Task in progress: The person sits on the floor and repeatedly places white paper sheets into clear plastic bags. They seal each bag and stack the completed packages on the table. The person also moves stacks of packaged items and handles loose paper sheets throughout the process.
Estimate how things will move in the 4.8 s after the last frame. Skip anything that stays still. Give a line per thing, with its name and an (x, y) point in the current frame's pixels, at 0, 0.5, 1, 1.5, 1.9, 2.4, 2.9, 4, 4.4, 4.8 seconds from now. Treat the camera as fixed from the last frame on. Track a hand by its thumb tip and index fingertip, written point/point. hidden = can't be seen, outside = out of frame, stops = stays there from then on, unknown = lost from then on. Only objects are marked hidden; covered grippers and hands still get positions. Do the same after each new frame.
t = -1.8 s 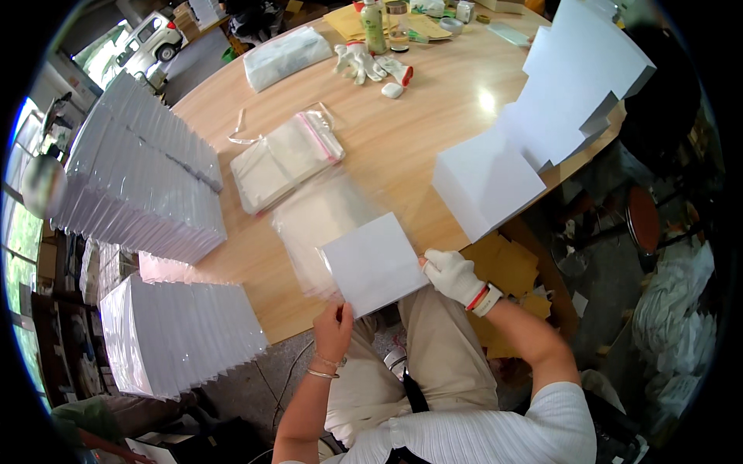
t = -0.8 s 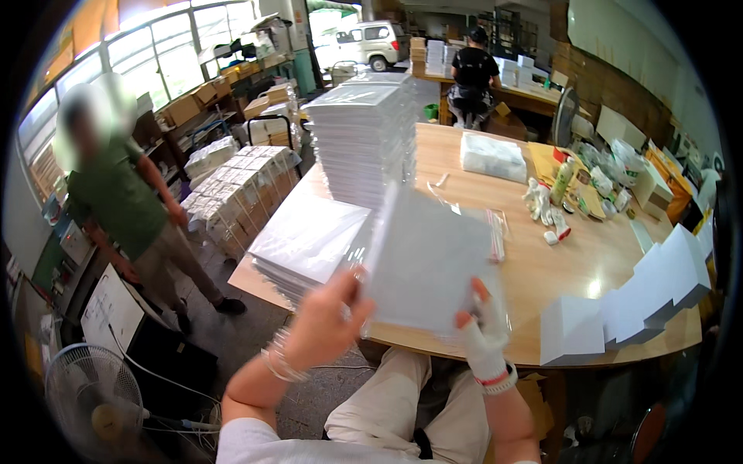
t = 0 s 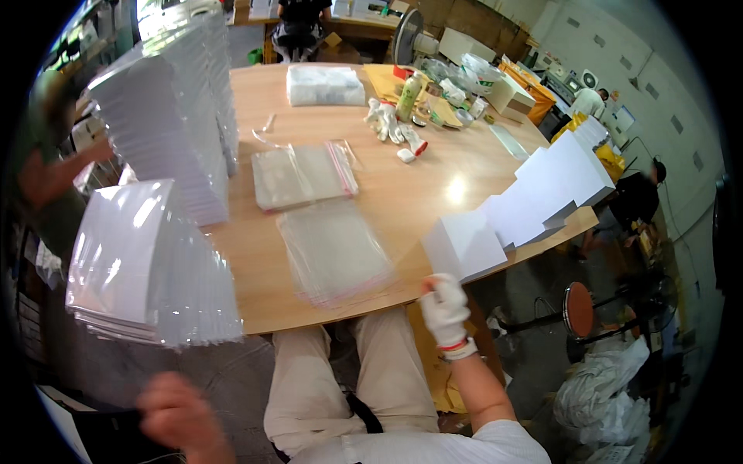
white paper stack: (472, 241) (472, 241) (464, 263) (463, 265) (467, 272) (434, 317) (383, 314) (392, 318) (378, 332) (367, 325)
clear plastic bag: (333, 249) (333, 249) (333, 249) (333, 249) (333, 249) (333, 249) (331, 249) (351, 258) (342, 262) (337, 263)
left hand: (170, 388)/(171, 378) (447, 296)/(458, 286) (442, 290)/(455, 290) (441, 293)/(448, 288) (429, 302)/(439, 295) (347, 296)/(346, 292) (339, 277)/(337, 273) (352, 325)/(349, 314) (366, 348)/(366, 342) (366, 362)/(367, 351)
right hand: (421, 291)/(422, 282) (469, 286)/(474, 274) (465, 305)/(467, 291) (471, 310)/(476, 302) (492, 286)/(481, 280) (466, 329)/(452, 314) (414, 320)/(403, 314) (412, 339)/(409, 339) (398, 353)/(393, 351) (388, 348)/(382, 349)

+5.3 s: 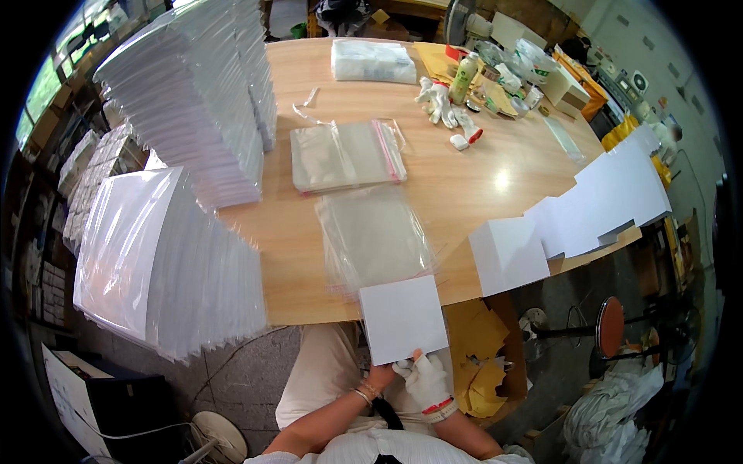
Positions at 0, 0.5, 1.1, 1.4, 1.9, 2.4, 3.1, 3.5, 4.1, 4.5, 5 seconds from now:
white paper stack: (403, 319) (400, 280) (394, 282) (396, 285) (397, 284) (399, 288) (393, 288) (309, 244) (136, 218) (119, 238) (119, 238)
clear plastic bag: (381, 255) (396, 273) (392, 282) (393, 284) (395, 283) (397, 288) (393, 286) (308, 244) (136, 218) (119, 238) (119, 238)
left hand: (399, 357)/(400, 348) (386, 346)/(388, 341) (353, 345)/(372, 347) (349, 348)/(364, 350) (352, 352)/(363, 348) (355, 338)/(356, 333) (360, 312)/(355, 309) (228, 357)/(207, 314) (79, 276)/(65, 241) (414, 350)/(428, 336) (491, 312)/(502, 296)
right hand: (419, 353)/(413, 349) (426, 341)/(417, 339) (473, 342)/(474, 340) (400, 361)/(402, 355) (495, 369)/(495, 359) (443, 329)/(445, 328) (434, 302)/(438, 293) (383, 308)/(375, 270) (237, 276)/(217, 253) (505, 295)/(515, 283) (518, 303)/(525, 290)

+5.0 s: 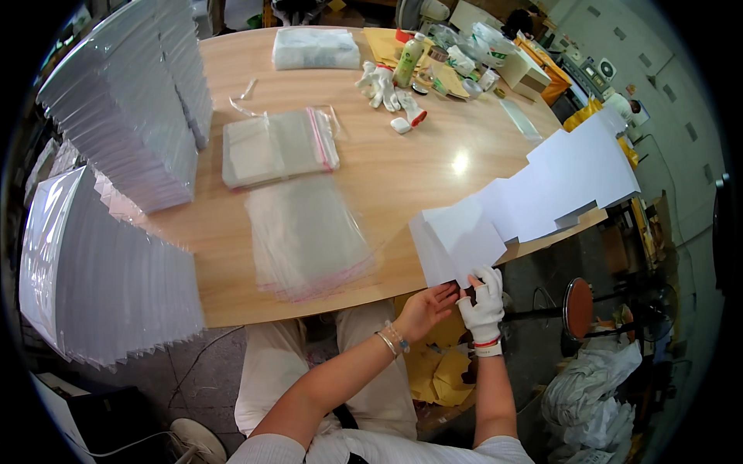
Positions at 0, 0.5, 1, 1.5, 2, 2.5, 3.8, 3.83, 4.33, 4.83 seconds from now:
white paper stack: (463, 237) (454, 266) (455, 264) (469, 299) (369, 320) (367, 287) (372, 326) (368, 327) (333, 320) (349, 318)
clear plastic bag: (308, 235) (308, 235) (308, 235) (308, 235) (305, 232) (300, 232) (322, 248) (322, 248) (307, 292) (323, 251)
left hand: (438, 303)/(451, 285) (426, 291)/(440, 292) (425, 290)/(431, 286) (385, 315)/(391, 303) (316, 265)/(317, 258) (309, 260)/(296, 259) (361, 341)/(362, 335) (358, 342)/(359, 337) (338, 345)/(339, 339) (349, 354)/(350, 343)
right hand: (468, 292)/(474, 278) (446, 316)/(451, 300) (475, 304)/(465, 303) (491, 326)/(488, 303) (411, 329)/(400, 310) (409, 295)/(397, 287) (396, 354)/(387, 347) (392, 353)/(383, 345) (366, 345)/(360, 341) (371, 348)/(367, 343)

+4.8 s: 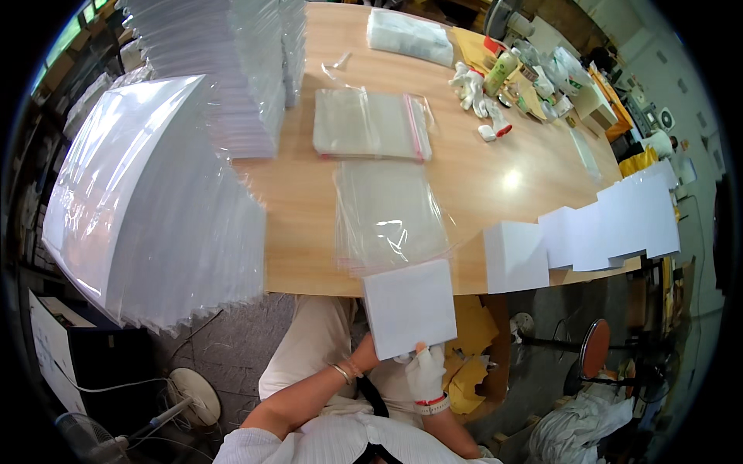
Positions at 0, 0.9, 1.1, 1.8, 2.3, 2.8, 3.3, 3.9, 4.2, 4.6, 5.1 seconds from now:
white paper stack: (410, 309) (403, 265) (400, 260) (391, 262) (399, 264) (395, 268) (399, 264) (75, 168) (84, 168) (101, 157) (101, 157)
clear plastic bag: (398, 238) (401, 255) (398, 254) (390, 261) (399, 264) (394, 267) (400, 262) (79, 165) (86, 167) (101, 157) (101, 157)
left hand: (395, 343)/(397, 333) (389, 338)/(391, 335) (379, 331)/(382, 325) (348, 327)/(366, 328) (348, 325)/(357, 320) (344, 289)/(341, 295) (369, 289)/(361, 280) (40, 192)/(68, 164) (47, 207)/(75, 174) (130, 370)/(120, 341) (486, 306)/(499, 296)
right hand: (422, 342)/(418, 336) (426, 315)/(419, 296) (426, 320)/(418, 303) (455, 341)/(456, 338) (436, 324)/(436, 320) (438, 286)/(441, 296) (443, 281)/(441, 270) (147, 191)/(141, 166) (141, 171)/(140, 170) (446, 283)/(443, 273) (504, 299)/(513, 288)

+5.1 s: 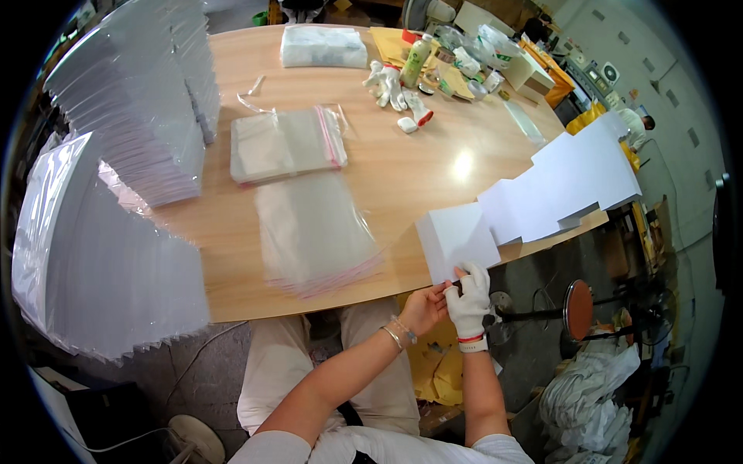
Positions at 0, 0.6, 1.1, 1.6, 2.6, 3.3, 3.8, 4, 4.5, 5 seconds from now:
white paper stack: (463, 238) (456, 262) (453, 266) (463, 272) (373, 288) (381, 297) (369, 317) (364, 303) (350, 272) (350, 270)
clear plastic bag: (316, 232) (316, 232) (316, 232) (316, 232) (313, 224) (329, 237) (334, 240) (340, 241) (346, 265) (349, 267)
left hand: (439, 297)/(452, 284) (431, 289)/(443, 291) (428, 292)/(435, 290) (419, 306)/(425, 301) (316, 253)/(313, 243) (336, 300)/(335, 292) (367, 343)/(367, 333) (360, 342)/(363, 332) (338, 338)/(345, 335) (313, 336)/(331, 336)
right hand: (455, 286)/(462, 273) (453, 307)/(456, 291) (449, 317)/(459, 304) (486, 295)/(476, 285) (410, 298)/(400, 293) (408, 319)/(403, 317) (389, 344)/(381, 343) (381, 338)/(376, 337) (377, 334)/(370, 333) (337, 354)/(337, 348)

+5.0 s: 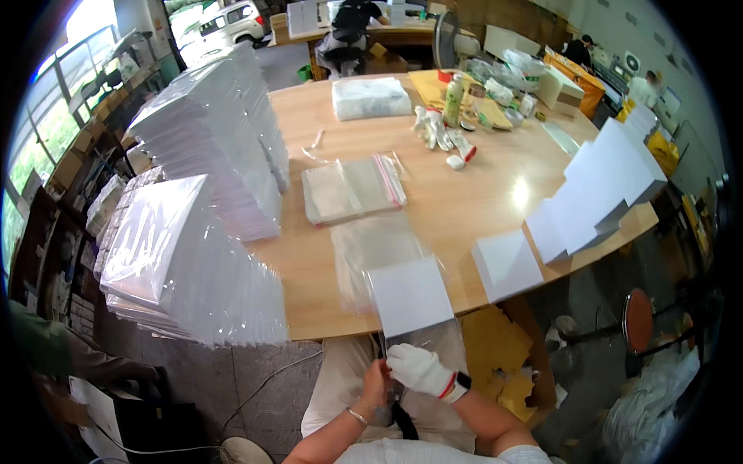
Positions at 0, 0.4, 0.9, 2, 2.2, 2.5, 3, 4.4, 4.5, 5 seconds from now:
white paper stack: (411, 296) (408, 299) (405, 299) (133, 215) (147, 230) (144, 241) (134, 244) stops
clear plastic bag: (410, 293) (407, 298) (404, 297) (133, 215) (147, 230) (144, 241) (134, 244) stops
white paper stack: (510, 263) (510, 263) (510, 263) (510, 263) (510, 263) (510, 263) (510, 263) (497, 284) (497, 285) (511, 292)
left hand: (379, 358)/(395, 358) (371, 355)/(374, 345) (370, 330)/(368, 332) (82, 256)/(100, 240) (96, 258)/(112, 241) (93, 283)/(117, 257) (181, 401)/(178, 385) (477, 313)/(488, 312) (479, 312)/(488, 309) (471, 332)/(479, 327)
right hand: (399, 369)/(399, 363) (483, 353)/(485, 336) (448, 309)/(455, 314) (191, 254)/(182, 231) (185, 228)/(183, 222) (195, 168)/(194, 177) (420, 281)/(419, 281) (494, 326)/(496, 312) (494, 328)/(497, 314) (531, 309)/(525, 299)

